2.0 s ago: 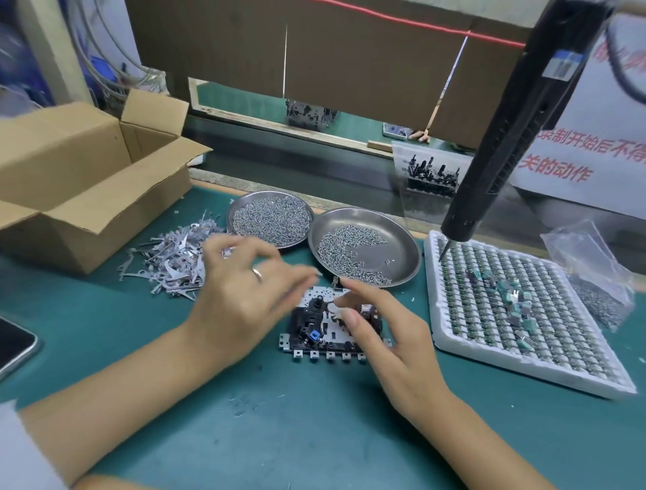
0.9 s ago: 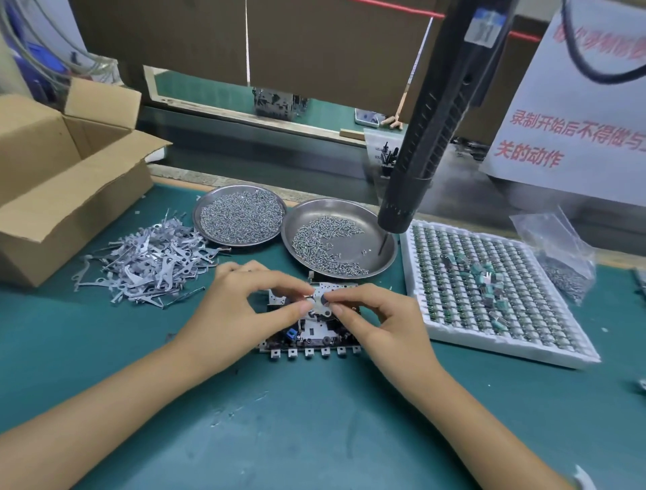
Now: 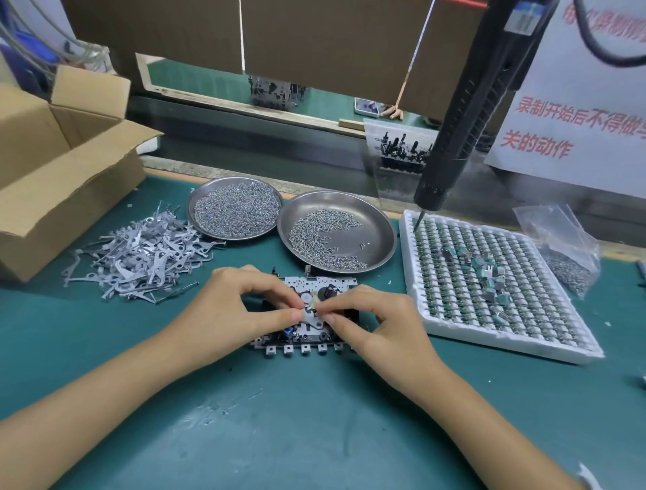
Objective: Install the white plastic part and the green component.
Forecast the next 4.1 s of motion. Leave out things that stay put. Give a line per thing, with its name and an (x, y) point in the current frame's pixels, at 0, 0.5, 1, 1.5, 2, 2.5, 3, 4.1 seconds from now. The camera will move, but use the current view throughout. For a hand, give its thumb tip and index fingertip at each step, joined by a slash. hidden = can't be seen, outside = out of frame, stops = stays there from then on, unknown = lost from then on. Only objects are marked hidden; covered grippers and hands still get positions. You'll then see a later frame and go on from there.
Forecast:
left hand: (307, 318)/(308, 305) (310, 326)/(312, 310) (310, 327)/(314, 312) (307, 326)/(316, 309) (311, 326)/(315, 309) (247, 219)/(247, 201) (247, 214)/(243, 216) (292, 239)/(295, 228)
right hand: (326, 316)/(313, 308) (325, 325)/(314, 314) (325, 330)/(318, 327) (329, 329)/(324, 329) (330, 317)/(324, 319) (332, 304)/(327, 309) (332, 304)/(326, 309) (322, 247)/(321, 238)

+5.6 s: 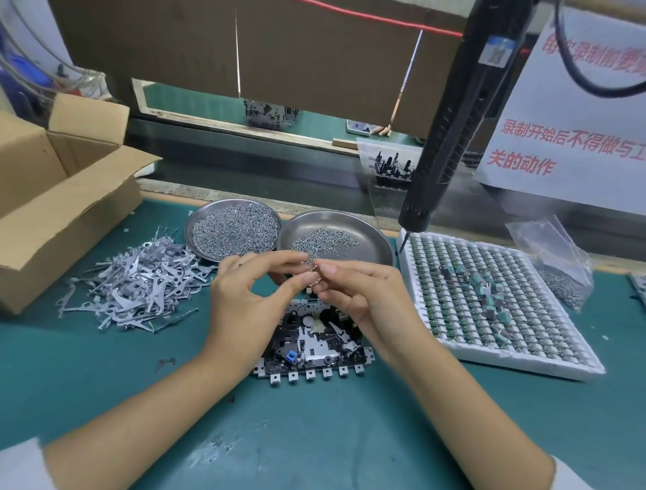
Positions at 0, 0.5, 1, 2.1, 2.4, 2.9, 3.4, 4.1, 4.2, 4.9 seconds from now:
small green component: hidden hidden (463, 270) (332, 277) (332, 277) (332, 282) (326, 287) (319, 346) (319, 345) (314, 354)
left hand: (320, 276)/(313, 255) (308, 267)/(313, 251) (309, 264)/(314, 253) (329, 283)/(332, 267) (330, 284)/(334, 273) (333, 288)/(338, 275) (337, 287)/(334, 254) (295, 302)/(307, 301) (294, 304)/(309, 304) (317, 367)/(326, 330)
right hand: (322, 270)/(310, 264) (359, 276)/(346, 272) (442, 269)/(439, 263) (339, 286)/(334, 273) (337, 285)/(333, 273) (332, 285)/(334, 276) (330, 288)/(323, 274) (320, 348)/(315, 338) (318, 349)/(313, 342) (318, 361)/(309, 343)

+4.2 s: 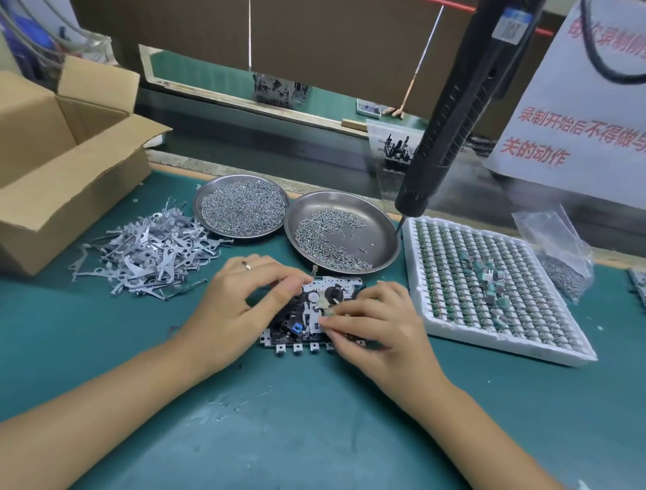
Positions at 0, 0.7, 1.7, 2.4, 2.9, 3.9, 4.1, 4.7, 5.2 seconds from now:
black electric screwdriver: (464, 99) (464, 99) (473, 87) (432, 166) (427, 172) (428, 166) (426, 167) (429, 176) (484, 99)
left hand: (302, 278)/(317, 279) (322, 339)/(331, 306) (328, 343)/(332, 326) (324, 344)/(329, 327) (324, 343)/(324, 324) (325, 342)/(324, 324) (324, 342)/(322, 323) (324, 341)/(328, 322) (312, 286)/(320, 264)
right hand: (323, 323)/(318, 316) (322, 334)/(314, 317) (418, 137)/(510, 86) (353, 194)/(377, 194) (354, 201)/(375, 205) (351, 204)/(377, 204) (350, 207)/(375, 210) (363, 204)/(386, 205) (348, 283)/(356, 264)

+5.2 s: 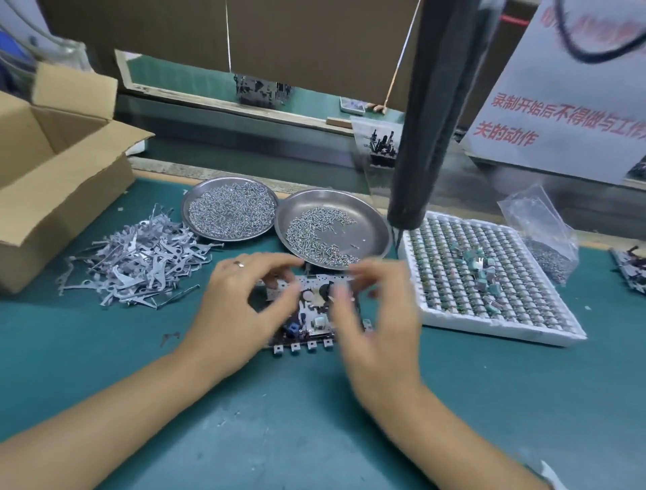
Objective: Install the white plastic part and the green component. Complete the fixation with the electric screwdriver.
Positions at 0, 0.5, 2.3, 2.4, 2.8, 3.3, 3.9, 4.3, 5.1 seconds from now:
black and silver cassette mechanism: (311, 315) (353, 357) hidden hidden (394, 197) stops
black and silver cassette mechanism: (386, 149) (386, 149) hidden hidden hidden (396, 154) (338, 314) (314, 320) (314, 309)
left hand: (305, 286)/(311, 263) (270, 257)/(282, 250) unknown
right hand: (339, 280)/(346, 260) (317, 414)/(322, 412) unknown

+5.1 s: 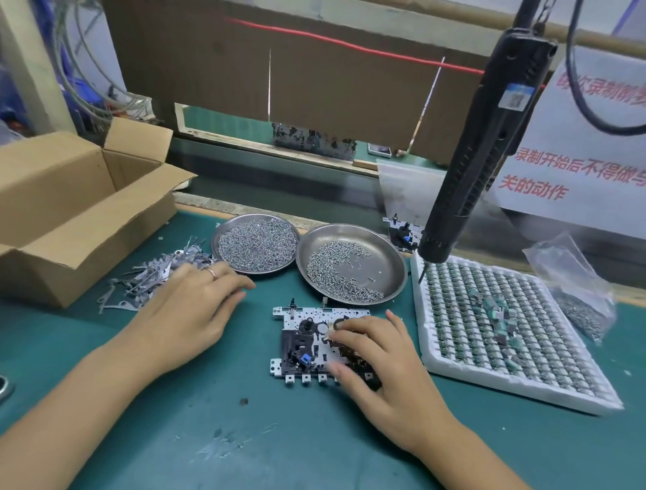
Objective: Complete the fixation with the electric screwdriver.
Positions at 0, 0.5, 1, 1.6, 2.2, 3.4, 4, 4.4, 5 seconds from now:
flat silver-white lever: hidden (345, 309) (355, 313) (360, 316) (345, 329) (331, 354) stops
left hand: (247, 293)/(252, 297) (335, 313)/(354, 277) (346, 317)/(352, 306) (344, 326)/(354, 318) (336, 332)/(342, 317) (331, 357)/(333, 347) (323, 356)/(331, 343) (331, 358)/(335, 335) (270, 254)/(267, 233)
right hand: (330, 359)/(326, 335) (322, 332)/(324, 299) (349, 327)/(364, 291) (350, 331)/(364, 304) (351, 324)/(355, 317) (336, 365)/(331, 355) (343, 360)/(338, 362) (350, 336)/(346, 344) (353, 332)/(348, 341)

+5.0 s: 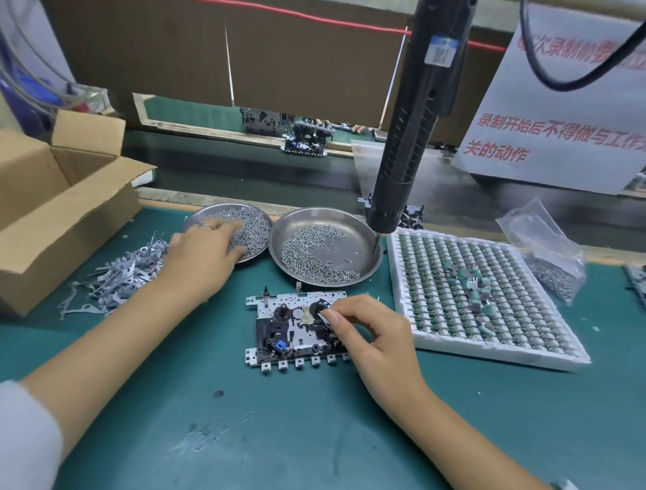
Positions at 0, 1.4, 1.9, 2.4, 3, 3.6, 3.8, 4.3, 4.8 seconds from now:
left hand: (242, 242)/(238, 221) (329, 293)/(333, 285) (335, 297)/(335, 278) (331, 291)/(332, 271) (347, 298)/(336, 258) (309, 271)/(313, 246) (242, 248)/(249, 238) (344, 310)/(347, 285) (284, 257)/(284, 281)
right hand: (327, 313)/(324, 322) (336, 304)/(327, 305) (330, 305)/(319, 305) (334, 295)/(327, 311) (348, 289)/(338, 307) (352, 284)/(339, 305) (345, 286)/(340, 301) (342, 295)/(331, 301) (329, 257)/(327, 266)

